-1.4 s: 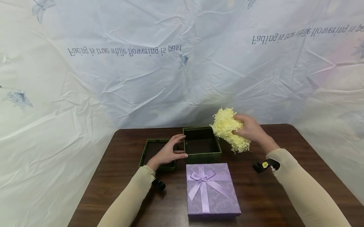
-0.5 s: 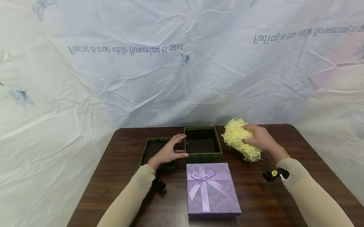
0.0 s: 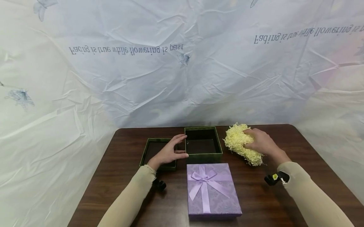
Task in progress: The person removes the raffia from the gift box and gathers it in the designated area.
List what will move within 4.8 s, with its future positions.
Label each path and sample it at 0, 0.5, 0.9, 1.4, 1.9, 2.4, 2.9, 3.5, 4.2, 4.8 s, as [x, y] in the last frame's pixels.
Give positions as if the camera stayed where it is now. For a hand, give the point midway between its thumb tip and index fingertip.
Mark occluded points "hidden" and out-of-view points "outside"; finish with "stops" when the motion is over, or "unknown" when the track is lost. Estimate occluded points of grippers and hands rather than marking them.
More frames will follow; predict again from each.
pale yellow raffia bunch: [242, 143] [243, 146] [244, 148] [245, 150] [244, 150] [244, 150] [245, 150] stops
left hand: [188, 146] [189, 146] [189, 146] [189, 146] [188, 146] [188, 146] [188, 146] [185, 147] [184, 160] [185, 171]
right hand: [246, 139] [247, 142] [246, 144] [246, 146] [246, 146] [245, 146] [246, 144] [244, 137] [238, 145] [235, 156]

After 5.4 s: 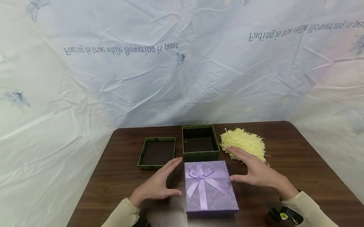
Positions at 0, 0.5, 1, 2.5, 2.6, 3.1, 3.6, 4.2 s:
purple gift box lid with bow: [210, 185] [210, 185] [210, 186] [211, 184] [211, 184] [211, 183] [210, 179] [207, 173]
left hand: [183, 178] [185, 186] [186, 186] [187, 186] [187, 186] [187, 185] [185, 181] [181, 176]
right hand: [230, 164] [229, 174] [233, 180] [232, 179] [232, 179] [233, 178] [234, 174] [233, 169]

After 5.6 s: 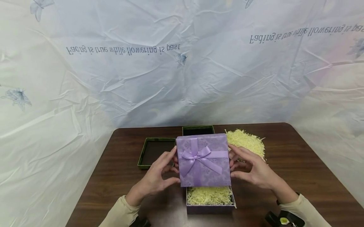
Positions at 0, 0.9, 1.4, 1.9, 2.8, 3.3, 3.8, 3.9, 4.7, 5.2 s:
purple gift box lid with bow: [204, 160] [207, 153] [201, 151] [192, 153] [175, 158] [168, 165] [159, 172] [157, 173] [151, 181] [148, 189]
left hand: [179, 166] [178, 166] [175, 166] [167, 164] [147, 170] [139, 176] [130, 183] [128, 185] [125, 191] [125, 194]
right hand: [233, 162] [236, 152] [230, 159] [221, 161] [200, 167] [191, 177] [181, 186] [180, 188] [171, 193] [167, 199]

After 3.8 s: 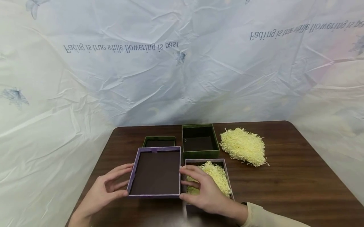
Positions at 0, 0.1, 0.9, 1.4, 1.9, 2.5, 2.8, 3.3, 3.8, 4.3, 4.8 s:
purple gift box lid with bow: [156, 172] [154, 173] [148, 181] [145, 188] [146, 189] [149, 200] stops
left hand: [128, 183] [127, 185] [123, 191] [124, 193] [128, 194] [130, 190] [132, 188] [141, 180] [162, 178] [175, 176] [186, 179]
right hand: [180, 185] [179, 187] [170, 192] [166, 199] [166, 201] [165, 200] [166, 197] [176, 189] [183, 181] [191, 176] [197, 179]

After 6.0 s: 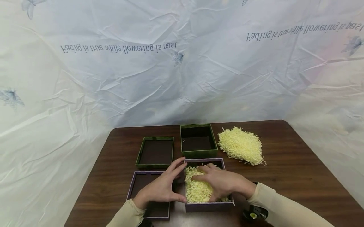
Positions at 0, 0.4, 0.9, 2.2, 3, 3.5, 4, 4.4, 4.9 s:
pale yellow raffia bunch: [201, 187] [201, 187] [201, 187] [201, 187] [202, 186] [202, 185] [203, 184] [203, 182] [203, 180]
right hand: [200, 193] [200, 195] [203, 195] [207, 191] [207, 188] [207, 185] [209, 182] [210, 179] [211, 176]

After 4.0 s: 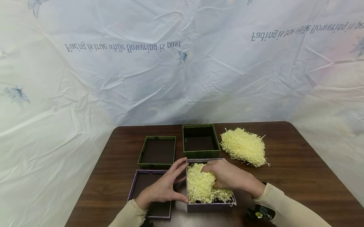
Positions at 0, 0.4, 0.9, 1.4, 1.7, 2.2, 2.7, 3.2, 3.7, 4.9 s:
pale yellow raffia bunch: [205, 185] [205, 183] [206, 181] [206, 179] [207, 177] [210, 173] [216, 169] [223, 165] [232, 164] [244, 172]
right hand: [211, 183] [212, 180] [213, 177] [215, 174] [217, 172] [222, 166] [231, 163] [239, 160] [247, 159] [256, 168]

